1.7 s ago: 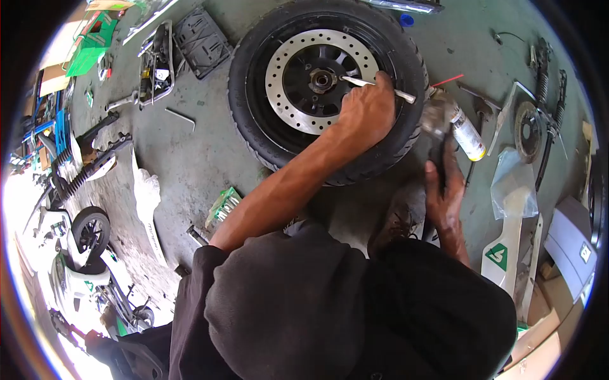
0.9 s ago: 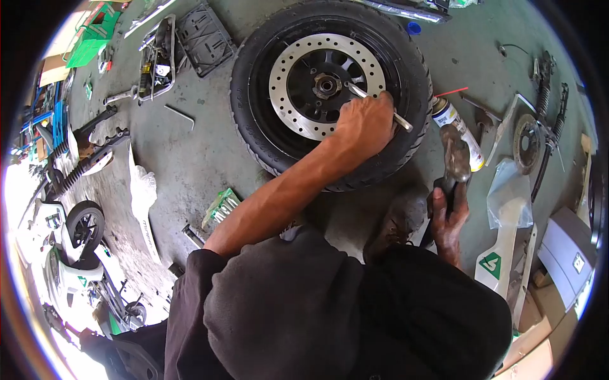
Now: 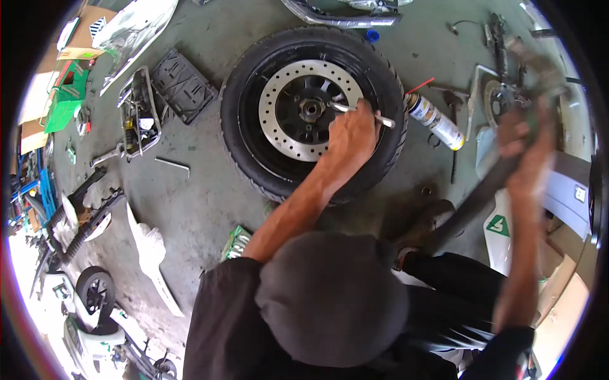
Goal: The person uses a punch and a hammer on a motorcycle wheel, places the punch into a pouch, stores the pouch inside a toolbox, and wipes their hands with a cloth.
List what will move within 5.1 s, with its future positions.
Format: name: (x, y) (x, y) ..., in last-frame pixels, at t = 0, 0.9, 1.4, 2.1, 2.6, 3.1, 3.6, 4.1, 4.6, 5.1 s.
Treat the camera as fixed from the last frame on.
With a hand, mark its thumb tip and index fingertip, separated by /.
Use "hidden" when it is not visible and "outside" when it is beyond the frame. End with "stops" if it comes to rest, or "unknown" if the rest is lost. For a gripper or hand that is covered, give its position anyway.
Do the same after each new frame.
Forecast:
steel punch: (363, 114) (361, 116) (361, 116) (358, 119) (354, 119) (355, 119) (356, 119) (355, 119) (353, 121) (351, 121)
ball-peen hammer: (514, 152) (423, 189) (436, 180) (422, 189) (417, 189) (412, 189) (431, 193) (436, 188) (424, 189) (406, 176)
left hand: (378, 115)/(364, 114) (370, 123)/(363, 118) (373, 119)/(362, 119) (367, 129)/(358, 124) (369, 123)/(357, 125) (370, 119)/(358, 123) (371, 119)/(359, 122) (371, 119)/(358, 125) (369, 123)/(356, 125) (365, 125)/(354, 127)
right hand: (541, 102)/(524, 101) (435, 183)/(415, 188) (453, 167)/(428, 178) (423, 183)/(413, 190) (407, 185)/(403, 192) (399, 185)/(397, 190) (413, 188)/(412, 190) (424, 178)/(420, 192) (402, 191)/(407, 185) (391, 182)/(400, 175)

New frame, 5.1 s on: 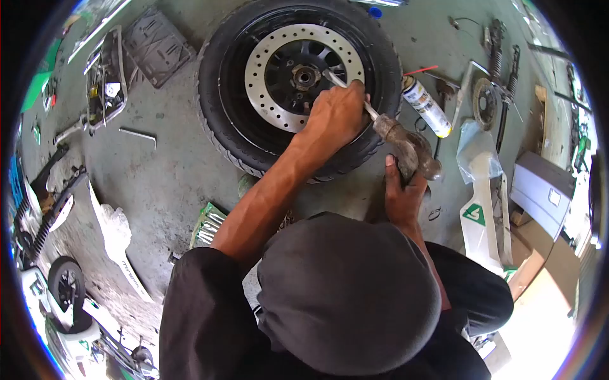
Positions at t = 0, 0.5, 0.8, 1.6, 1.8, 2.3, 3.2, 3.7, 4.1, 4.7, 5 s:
steel punch: (351, 94) (347, 99) (347, 99) (346, 99) (346, 99) (347, 101) (103, 80) (193, 210) (243, 180) (394, 108) (383, 113)
ball-peen hammer: (407, 160) (416, 187) (424, 193) (393, 175) (386, 164) (412, 173) (517, 169) (445, 154) (393, 117) (389, 148) (415, 153)
green plastic punch pouch: (207, 225) (207, 225) (207, 225) (207, 225) (207, 225) (207, 225) (207, 225) (207, 225) (207, 225) (223, 233) (221, 237)
left hand: (367, 101)/(354, 100) (359, 107)/(347, 100) (359, 107)/(348, 99) (355, 112)/(347, 101) (356, 112)/(347, 102) (356, 111)/(348, 100) (117, 97)/(118, 83) (197, 213)/(191, 210) (277, 145)/(261, 142) (205, 236)/(192, 224) (195, 222)/(192, 218)
right hand: (392, 164)/(400, 158) (389, 187)/(395, 185) (392, 192)/(401, 187) (374, 173)/(377, 168) (372, 168)/(374, 167) (392, 168)/(404, 156) (527, 185)/(528, 161) (431, 161)/(429, 149) (402, 103)/(389, 87) (395, 142)/(388, 132) (399, 136)/(392, 108)

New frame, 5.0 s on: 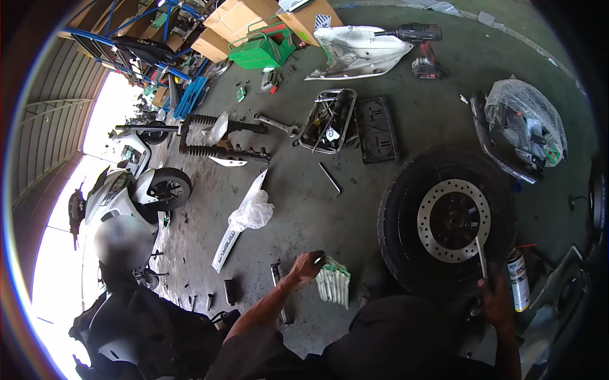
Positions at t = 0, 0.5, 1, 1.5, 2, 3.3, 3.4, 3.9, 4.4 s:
steel punch: (482, 263) (505, 263) (531, 285) (537, 274) (533, 266) (553, 257) (546, 268) (539, 294) (533, 290)
ball-peen hammer: (497, 315) (525, 335) stops
green plastic punch pouch: (332, 282) (432, 236) (487, 242) (505, 260) (505, 267) (514, 274) (513, 275) (517, 274) (502, 272)
left hand: (326, 260)/(325, 256) (403, 212)/(410, 207) (476, 208)/(461, 193) (502, 235)/(485, 220) (502, 246)/(487, 234) (508, 253)/(497, 244) (510, 249)/(498, 240) (515, 251)/(507, 242) (489, 255)/(494, 245)
right hand: (483, 282)/(490, 263) (502, 277)/(506, 266) (525, 282)/(521, 276) (534, 270)/(531, 260) (527, 274)/(532, 257) (547, 263)/(548, 258) (543, 274)/(547, 267) (531, 297)/(540, 284) (528, 301)/(539, 286)

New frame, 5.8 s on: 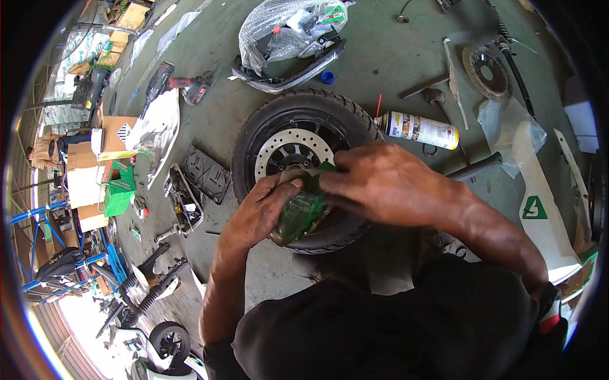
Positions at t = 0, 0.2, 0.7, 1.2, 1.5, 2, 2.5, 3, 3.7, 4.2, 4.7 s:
green plastic punch pouch: (303, 206) (300, 199) (300, 190) (296, 186) (295, 180) (322, 178) (337, 163) (342, 197) (316, 114) (286, 166) (535, 361)
left hand: (293, 199)/(299, 179) (288, 190)/(296, 175) (283, 189)/(287, 171) (272, 183)/(273, 169) (270, 168)/(268, 159) (298, 182)/(294, 159) (306, 185)/(316, 165) (299, 184)/(307, 168) (330, 123)/(295, 110) (259, 158)/(264, 142) unknown
right hand: (342, 198)/(330, 179) (342, 188)/(325, 167) (345, 182)/(324, 152) (342, 194)/(306, 137) (348, 198)/(323, 141) (343, 195)/(332, 171) (368, 186)/(353, 147) (373, 162)/(361, 151) (342, 139)/(319, 94) (303, 177)/(300, 154) unknown

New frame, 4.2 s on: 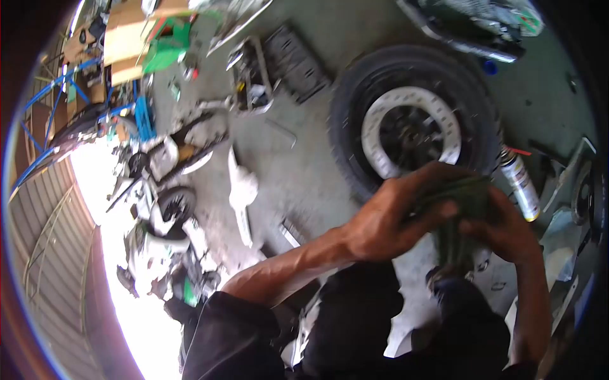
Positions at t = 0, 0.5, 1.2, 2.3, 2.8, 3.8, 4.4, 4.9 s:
green plastic punch pouch: (457, 211) outside hidden hidden (76, 68) (72, 78) (120, 38) (127, 39)
left hand: (451, 204)/(458, 175) outside outside (196, 312)/(206, 311) (100, 197)/(105, 197) (102, 108)/(107, 109) (142, 51)/(145, 51) (144, 59)/(148, 57)
right hand: (459, 228)/(460, 180) outside unknown

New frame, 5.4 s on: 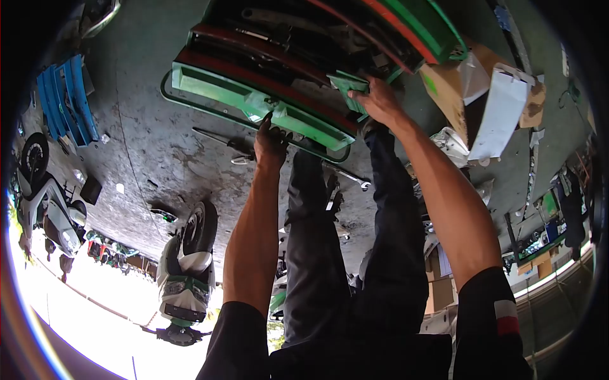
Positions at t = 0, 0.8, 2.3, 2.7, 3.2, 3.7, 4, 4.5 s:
green plastic punch pouch: (351, 91) (364, 99) (328, 90) (314, 92) (322, 95) (353, 109) hidden hidden
green cantilever toolbox: (304, 59) (299, 69) (299, 69) (299, 69) (299, 69) (312, 60) (329, 62) (367, 51)
left hand: (266, 120)/(270, 113) (314, 96)/(306, 90) (241, 65)/(243, 50) (263, 85)/(258, 67) (244, 132)/(234, 130) (270, 118)/(266, 122) (283, 111)/(274, 113) (311, 88)/(296, 92)
right hand: (349, 92)/(354, 74) (361, 102)/(367, 85) (331, 98)/(334, 85) (327, 103)/(327, 91) (329, 100)/(326, 96) (338, 119)/(339, 98) (353, 130)/(361, 113) (368, 124)/(377, 108)

